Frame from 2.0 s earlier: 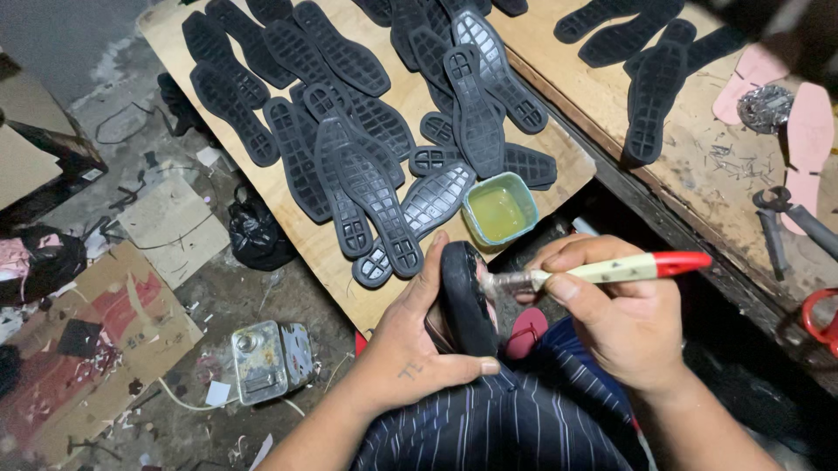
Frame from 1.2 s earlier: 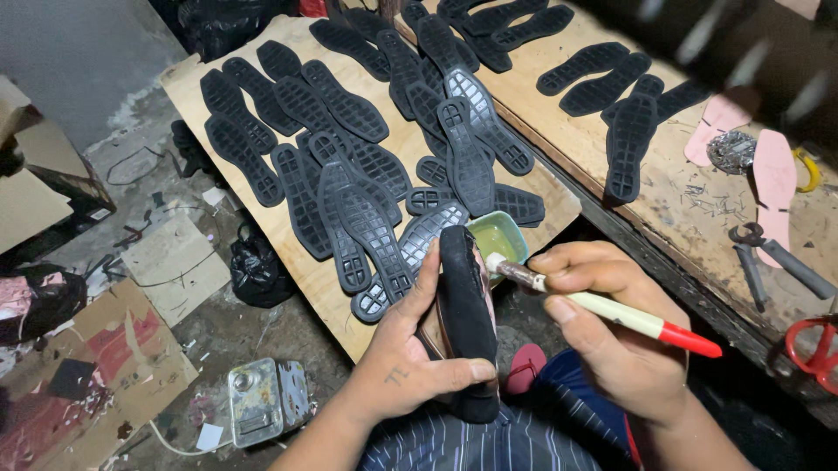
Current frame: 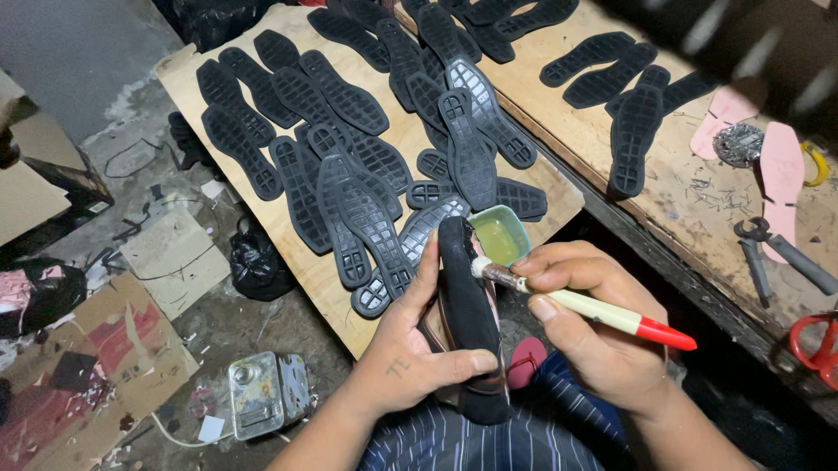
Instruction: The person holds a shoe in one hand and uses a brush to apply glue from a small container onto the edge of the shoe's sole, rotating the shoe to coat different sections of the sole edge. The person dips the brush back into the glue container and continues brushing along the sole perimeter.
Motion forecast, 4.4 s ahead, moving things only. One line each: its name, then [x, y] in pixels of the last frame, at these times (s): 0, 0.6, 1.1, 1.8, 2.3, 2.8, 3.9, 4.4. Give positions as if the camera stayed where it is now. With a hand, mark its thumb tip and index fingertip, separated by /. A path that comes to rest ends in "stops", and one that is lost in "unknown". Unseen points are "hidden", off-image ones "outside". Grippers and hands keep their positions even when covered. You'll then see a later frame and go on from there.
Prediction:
black loafer with brown trim and pink underside: [467, 317] [467, 316] [462, 313] [411, 342] [391, 320] [450, 328] [454, 336] [454, 340]
cream brush with red-tipped handle: [584, 306] [578, 314] [574, 329] [531, 236] [549, 238] [572, 250] [570, 270] [566, 284]
left hand: [486, 366]/[435, 231] [479, 356]/[425, 228] [470, 342]/[420, 221] [347, 300]/[410, 283] [335, 321]/[389, 296] [429, 336]/[435, 272] [444, 339]/[438, 275] [441, 333]/[439, 280]
right hand: [541, 304]/[542, 285] [537, 316]/[536, 295] [538, 329]/[534, 313] [517, 243]/[519, 232] [534, 244]/[537, 233] [551, 256]/[552, 236] [542, 279]/[544, 258] [537, 290]/[538, 269]

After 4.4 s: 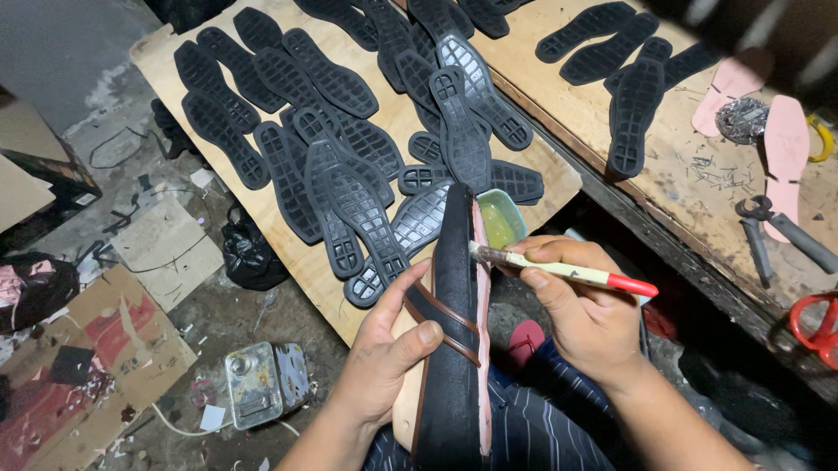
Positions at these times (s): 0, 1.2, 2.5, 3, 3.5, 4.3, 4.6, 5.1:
black loafer with brown trim and pink underside: [449, 330] [447, 328] [443, 322] [445, 315] [444, 315] [430, 311] [433, 313] [417, 312]
cream brush with red-tipped handle: [563, 271] [559, 309] [568, 354] [587, 292] [565, 282] [548, 308] [539, 339] [555, 231]
left hand: [435, 324]/[433, 268] [430, 319]/[432, 261] [420, 318]/[427, 259] [431, 339]/[430, 256] [427, 340]/[430, 260] [413, 313]/[415, 263] [414, 305]/[419, 266] [388, 312]/[400, 277]
right hand: [533, 277]/[534, 255] [528, 316]/[529, 296] [533, 355]/[533, 334] [548, 294]/[549, 270] [533, 289]/[528, 268] [520, 321]/[513, 300] [505, 339]/[503, 318] [533, 240]/[528, 225]

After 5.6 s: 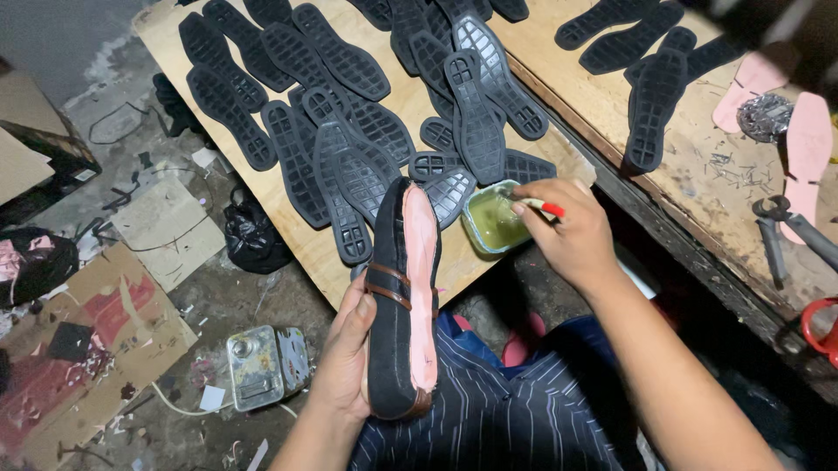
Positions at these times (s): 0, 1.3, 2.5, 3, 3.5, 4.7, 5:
black loafer with brown trim and pink underside: [402, 298] [448, 301] [451, 302] [444, 296] stops
cream brush with red-tipped handle: [534, 205] [580, 301] [577, 327] [559, 377] [586, 334] [568, 366] [540, 383]
left hand: [366, 298]/[391, 266] [433, 314]/[421, 254] [434, 304]/[430, 262] [425, 293]/[421, 256] [436, 307]/[424, 256] [434, 300]/[418, 259] [433, 303]/[407, 258]
right hand: [521, 214]/[525, 201] [552, 313]/[550, 293] [543, 333]/[545, 311] [516, 361]/[531, 340] [552, 346]/[557, 322] [523, 357]/[538, 334] [506, 364]/[521, 351]

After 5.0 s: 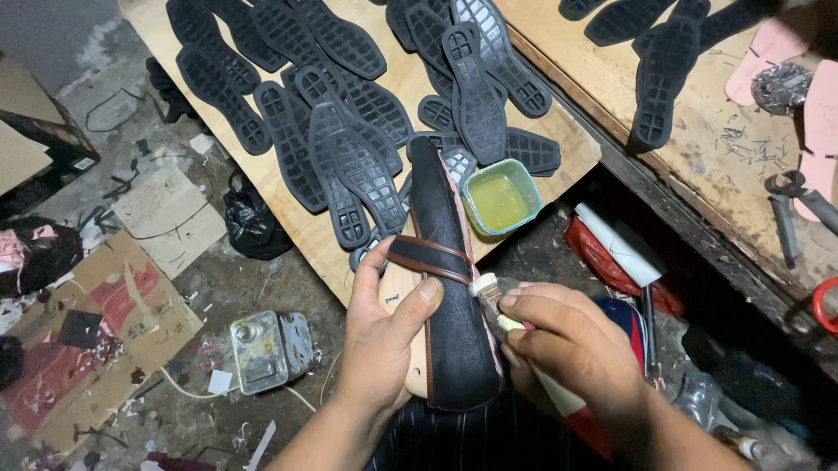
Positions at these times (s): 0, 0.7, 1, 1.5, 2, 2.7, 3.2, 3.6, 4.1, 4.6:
black loafer with brown trim and pink underside: [448, 279] [445, 279] [444, 278] [441, 268] [440, 269] [443, 263] [436, 258] stops
cream brush with red-tipped handle: [540, 366] [533, 369] [565, 345] [564, 346] [588, 375] [573, 364] [570, 378] [583, 379] [567, 351] [568, 366]
left hand: [431, 287]/[405, 242] [433, 288]/[404, 243] [430, 285]/[405, 240] [431, 287]/[396, 232] [431, 284]/[401, 233] [431, 276]/[405, 225] [418, 261]/[399, 224] [413, 260]/[403, 226] [421, 262]/[413, 229] [415, 258]/[410, 229]
right hand: [506, 348]/[520, 335] [502, 356]/[511, 343] [521, 335]/[535, 314] [518, 337]/[532, 314] [531, 365]/[546, 340] [524, 361]/[536, 334] [521, 368]/[528, 347] [530, 369]/[538, 352] [522, 347]/[531, 325] [521, 364]/[529, 341]

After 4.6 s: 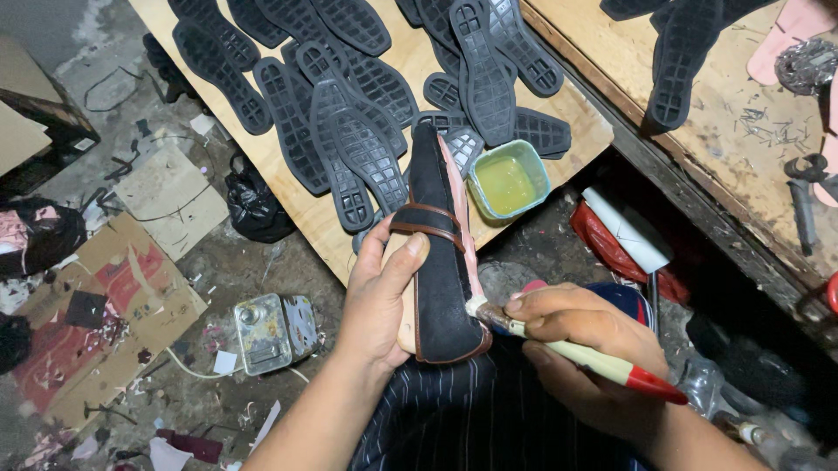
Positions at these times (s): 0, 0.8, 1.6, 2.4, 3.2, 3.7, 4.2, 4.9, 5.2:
black loafer with brown trim and pink underside: [440, 249] [445, 255] [464, 265] [461, 275] [462, 277] [462, 277] [442, 306] [433, 291] [426, 294]
cream brush with red-tipped handle: [576, 353] [592, 349] [578, 354] [575, 316] [570, 330] [573, 341] [642, 186] [569, 219] [561, 226]
left hand: [420, 241]/[415, 212] [424, 246]/[432, 220] [434, 296]/[437, 213] [438, 285]/[443, 227] [437, 289]/[445, 231] [434, 285]/[443, 233] [387, 292]/[455, 259] [419, 370]/[383, 272] [407, 364]/[353, 275]
right hand: [527, 350]/[537, 327] [543, 356]/[551, 336] [535, 338]/[544, 319] [534, 302]/[550, 283] [535, 324]/[539, 297] [535, 328]/[539, 313] [598, 220]/[634, 158] [538, 254]/[559, 195] [524, 260]/[547, 204]

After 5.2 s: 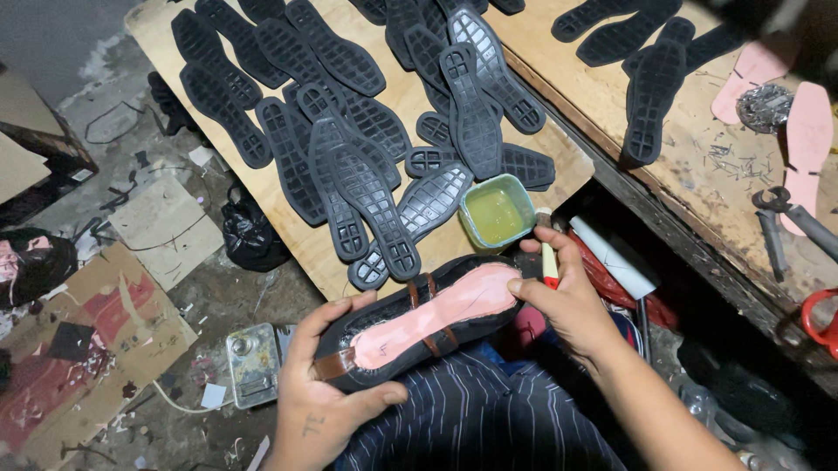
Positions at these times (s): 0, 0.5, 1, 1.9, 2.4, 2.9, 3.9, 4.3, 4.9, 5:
black loafer with brown trim and pink underside: [419, 322] [391, 322] [399, 315] [426, 298] [422, 292] [426, 293] [427, 319] stops
cream brush with red-tipped handle: [549, 254] [535, 210] [524, 196] [569, 323] [579, 325] [569, 330] [573, 364] [572, 354] [570, 361] [572, 366]
left hand: [401, 392]/[348, 304] [394, 376]/[336, 295] [428, 364]/[373, 282] [456, 355]/[413, 292] [455, 356]/[422, 309] [458, 361]/[427, 311] [460, 376]/[415, 291] [469, 382]/[425, 290] [466, 376]/[418, 280] [466, 373]/[416, 279]
right hand: [514, 287]/[535, 233] [524, 219]/[518, 204] [514, 207]/[518, 193] [544, 330]/[547, 301] [552, 331]/[550, 304] [537, 337]/[538, 312] [530, 371]/[530, 348] [537, 360]/[535, 337] [531, 363]/[535, 337] [531, 369]/[535, 340]

